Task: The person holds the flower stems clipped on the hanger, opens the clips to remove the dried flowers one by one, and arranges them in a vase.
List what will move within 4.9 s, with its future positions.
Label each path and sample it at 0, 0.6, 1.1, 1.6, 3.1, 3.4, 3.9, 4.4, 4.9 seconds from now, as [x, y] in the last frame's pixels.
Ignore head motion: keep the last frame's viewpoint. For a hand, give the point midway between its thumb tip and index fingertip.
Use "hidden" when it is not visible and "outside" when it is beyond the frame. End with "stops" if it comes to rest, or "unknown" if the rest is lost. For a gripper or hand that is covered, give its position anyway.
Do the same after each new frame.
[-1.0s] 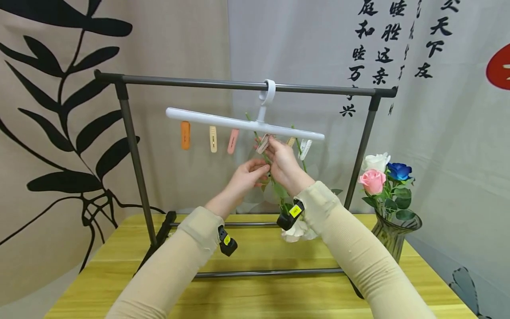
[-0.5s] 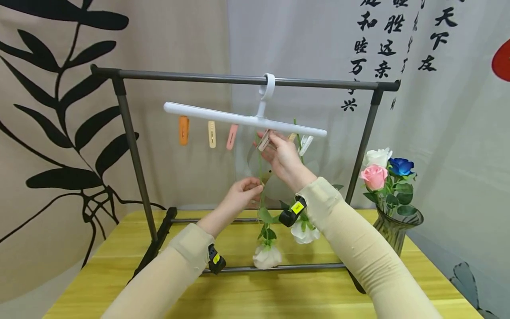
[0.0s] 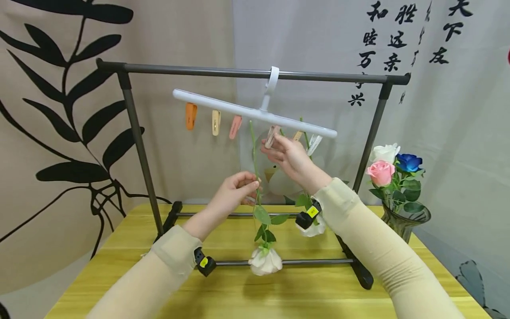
cream rose with pink center: [262, 222] [273, 232] [287, 256] hidden [433, 181] [450, 184] stops
large white rose: [306, 204] [306, 204] [306, 204] [306, 204] [313, 217] [313, 218] [310, 220] [316, 219] [310, 245]
white hanger with colored clips: [257, 114] [261, 115] [261, 115] [261, 115] [266, 118] [266, 118] [268, 116] [261, 117] [264, 118]
left hand: [255, 182] [263, 174] [274, 179] [272, 158] [289, 153] [288, 154] [295, 166] [294, 170] [299, 210]
right hand: [268, 136] [264, 197] [272, 210] [365, 152] [423, 192] [390, 170] [302, 154] [291, 141] [296, 136]

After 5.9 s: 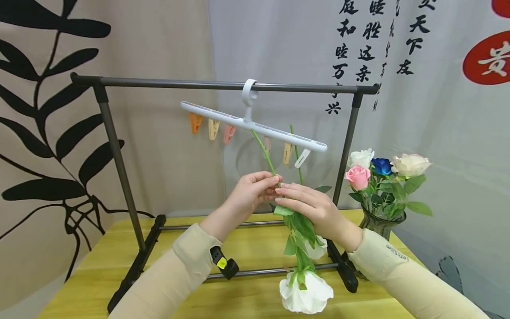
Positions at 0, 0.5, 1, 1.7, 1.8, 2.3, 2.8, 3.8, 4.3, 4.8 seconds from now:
large white rose: [296, 232] [403, 188] [461, 145] [402, 173] [394, 188] [378, 190] [364, 187] [357, 182] stops
white rose: [308, 222] [308, 222] [296, 219] [297, 229] [298, 230] [306, 231] [304, 229] [307, 230] [311, 240] [294, 259]
left hand: [275, 181] [283, 194] [290, 167] [291, 170] [291, 170] [293, 172] [291, 172] [293, 174] [302, 190] [298, 217]
right hand: [279, 203] [337, 183] [428, 145] [384, 198] [377, 205] [368, 210] [364, 198] [310, 167] [297, 154] [306, 142]

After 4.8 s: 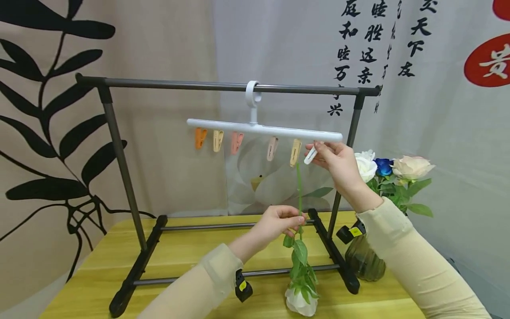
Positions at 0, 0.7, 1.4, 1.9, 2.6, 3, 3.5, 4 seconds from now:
white rose: [300, 257] [275, 226] [280, 249] [384, 226] [454, 144] [445, 166] [431, 183] [418, 181]
left hand: [301, 217] [281, 177] [283, 185] [283, 197] [284, 205] [283, 208] [288, 214] [286, 214]
right hand: [308, 142] [320, 168] [278, 215] [304, 200] [434, 153] [417, 186] [394, 206] [384, 210]

